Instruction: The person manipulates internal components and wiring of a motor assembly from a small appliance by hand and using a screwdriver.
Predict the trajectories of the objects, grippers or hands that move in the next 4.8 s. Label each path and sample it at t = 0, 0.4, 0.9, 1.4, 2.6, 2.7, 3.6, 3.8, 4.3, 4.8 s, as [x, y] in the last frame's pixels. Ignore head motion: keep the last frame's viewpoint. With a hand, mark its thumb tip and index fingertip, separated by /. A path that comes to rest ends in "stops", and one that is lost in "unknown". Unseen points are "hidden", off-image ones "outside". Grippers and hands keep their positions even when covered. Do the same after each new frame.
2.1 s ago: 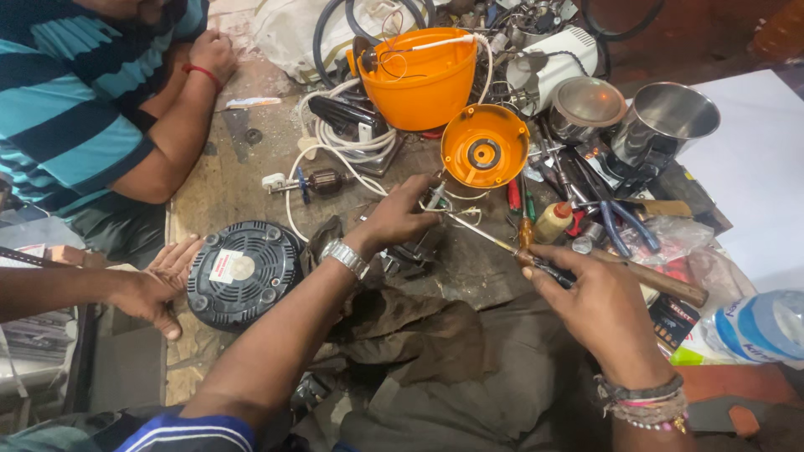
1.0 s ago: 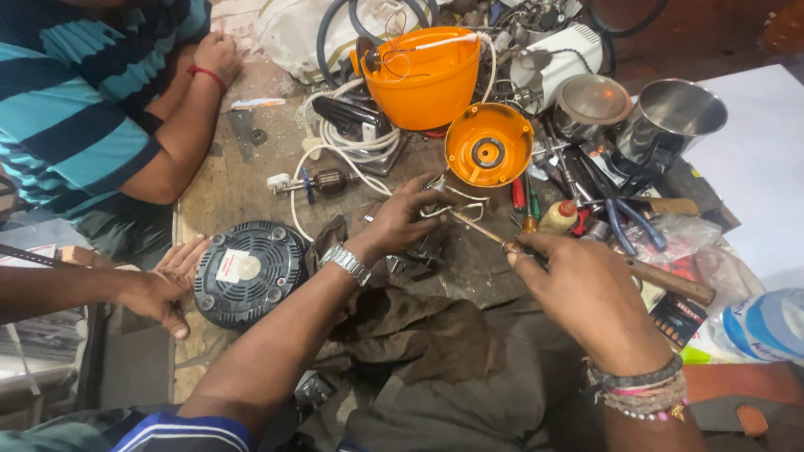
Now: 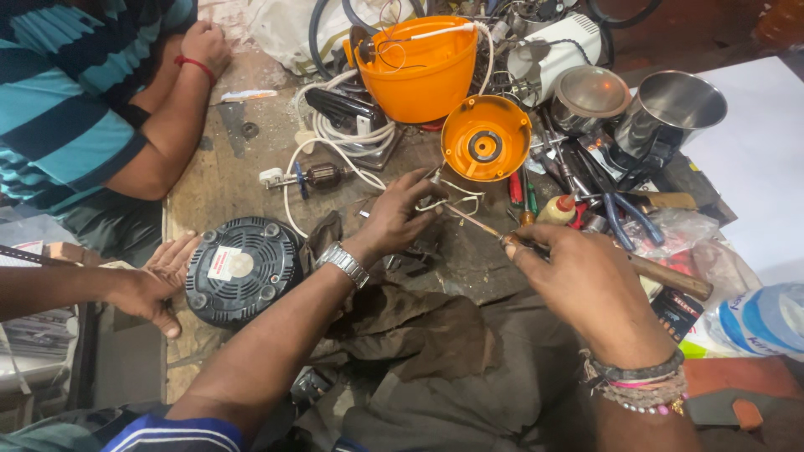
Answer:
black-handled screwdriver: [507, 239] [508, 241] [508, 242] [515, 242] [470, 257] [462, 245] [450, 274] stops
right hand: [516, 251]/[525, 235] [519, 253]/[533, 237] [517, 251]/[533, 237] [526, 255]/[540, 242] [479, 269]/[483, 247] [461, 239]/[467, 220] [450, 212]/[452, 203] stops

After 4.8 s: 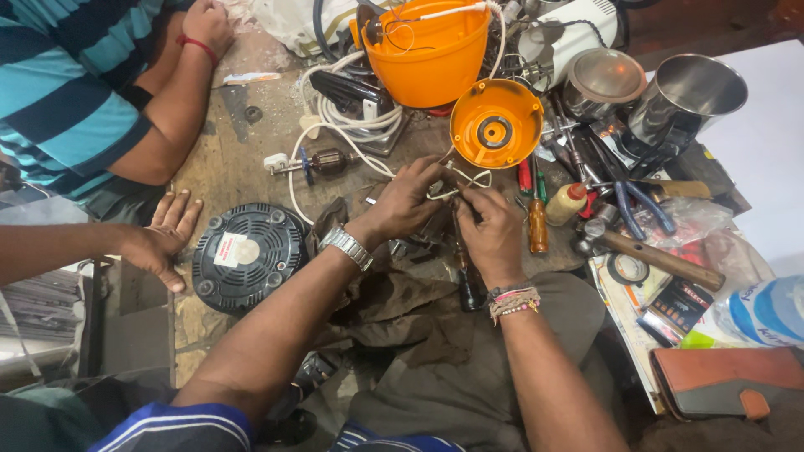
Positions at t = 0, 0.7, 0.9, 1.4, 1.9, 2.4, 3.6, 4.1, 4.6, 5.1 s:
left hand: [449, 201]/[453, 177] [450, 201]/[449, 181] [445, 202]/[450, 180] [449, 199]/[451, 172] [455, 178]/[455, 170] [448, 198]/[456, 174] [448, 194]/[455, 172] [445, 192]/[450, 170] [445, 196]/[452, 174] [440, 199]/[455, 168]
right hand: [462, 203]/[463, 188] [458, 198]/[463, 193] [460, 197]/[464, 194] [477, 197]/[477, 184] [474, 248]/[480, 240] [470, 248]/[472, 238] [465, 204]/[471, 184] [458, 197]/[457, 180] [468, 206]/[456, 189] [474, 224]/[455, 191]

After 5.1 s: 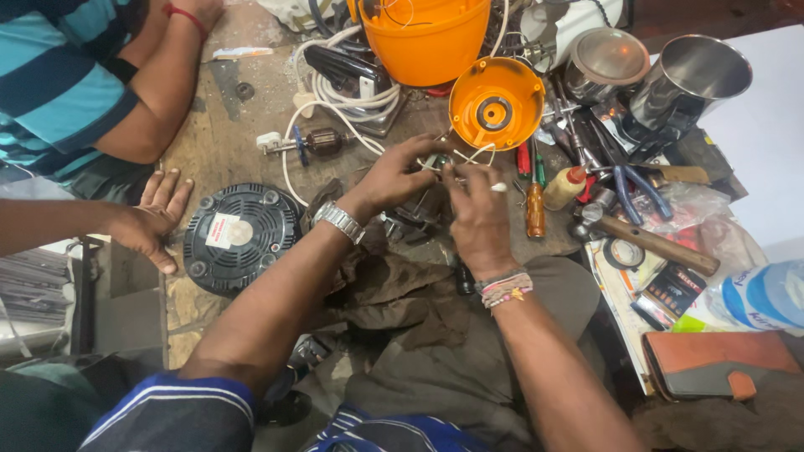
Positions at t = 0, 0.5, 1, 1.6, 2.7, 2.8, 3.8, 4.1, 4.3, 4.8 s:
black-handled screwdriver: [461, 270] [461, 270] [461, 270] [461, 270] [487, 197] [490, 188] [514, 202] stops
metal motor assembly with wires: [422, 195] [424, 190] [424, 191] [421, 188] [420, 185] [420, 183] [440, 179] stops
left hand: [432, 177]/[448, 146] [446, 175]/[447, 152] [443, 176]/[448, 154] [433, 186]/[448, 153] [443, 164]/[442, 147] [449, 169]/[449, 142] [412, 160]/[400, 156] [429, 158]/[436, 169] [431, 161]/[408, 157] [455, 203]/[414, 126]
right hand: [467, 203]/[448, 169] [463, 202]/[463, 185] [460, 210]/[458, 194] [475, 214]/[476, 200] [478, 225]/[474, 199] [477, 217]/[478, 191] [426, 191]/[482, 166] [437, 195]/[469, 178] [439, 213]/[469, 191] [438, 243]/[453, 224]

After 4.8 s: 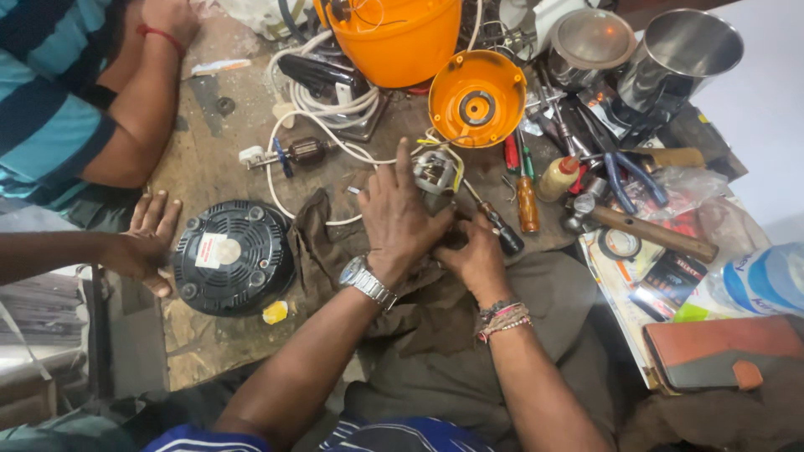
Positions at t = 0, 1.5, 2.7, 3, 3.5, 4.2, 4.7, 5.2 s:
metal motor assembly with wires: [435, 191] [443, 207] [440, 203] stops
small grey carbon brush: hidden hidden hidden hidden hidden [495, 186] [463, 191] [490, 199]
left hand: [449, 213]/[400, 138] [439, 176]/[434, 166] [452, 202]/[441, 153] [453, 201]/[453, 166] [454, 201]/[456, 175] [457, 200]/[456, 175] [456, 200]/[457, 175] [456, 191]/[459, 174]
right hand: [435, 252]/[449, 231] [433, 230]/[474, 180] [504, 187]/[508, 187] [514, 194]/[513, 193] [511, 194]/[515, 193] [499, 195]/[504, 186] [467, 199]/[474, 193] [495, 207]/[501, 202]

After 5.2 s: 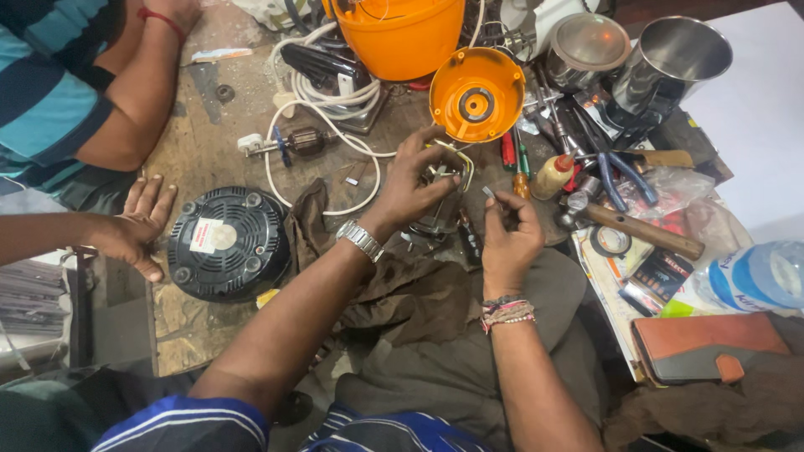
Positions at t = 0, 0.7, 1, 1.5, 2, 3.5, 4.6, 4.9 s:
small grey carbon brush: [487, 192] [484, 192] [483, 192] [479, 195] [467, 219] [461, 214] stops
left hand: [454, 183]/[457, 167] [451, 186]/[457, 167] [454, 194]/[442, 136] [446, 201]/[431, 168] [467, 214]/[468, 217] [458, 213]/[460, 216] stops
right hand: [492, 201]/[498, 196] [489, 200]/[496, 197] [487, 205]/[494, 199] [484, 207]/[491, 201] [470, 229]/[476, 224] [465, 231]/[471, 223] [470, 227]/[474, 216] [471, 226]/[474, 216]

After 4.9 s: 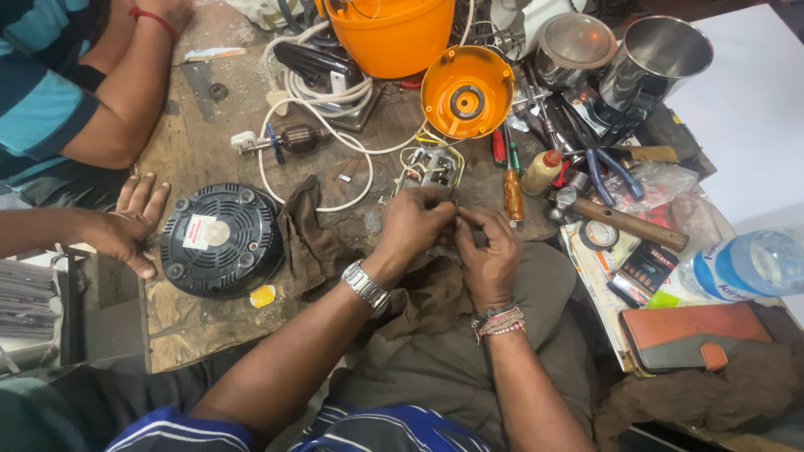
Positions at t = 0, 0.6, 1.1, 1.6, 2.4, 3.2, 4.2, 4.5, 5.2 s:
small grey carbon brush: [456, 207] [459, 203] [462, 203] [476, 198] [461, 208] [474, 210] stops
left hand: [449, 205]/[454, 211] [456, 206]/[460, 210] [447, 204]/[451, 200] [443, 193]/[443, 207] [449, 182]/[450, 199] [417, 184]/[419, 197] [427, 208]/[434, 208] [425, 210]/[437, 196] [429, 209]/[442, 197]
right hand: [462, 220]/[465, 210] [461, 219]/[467, 208] [469, 215]/[473, 205] [480, 212]/[483, 202] [468, 218]/[469, 209] [481, 210]/[480, 206] stops

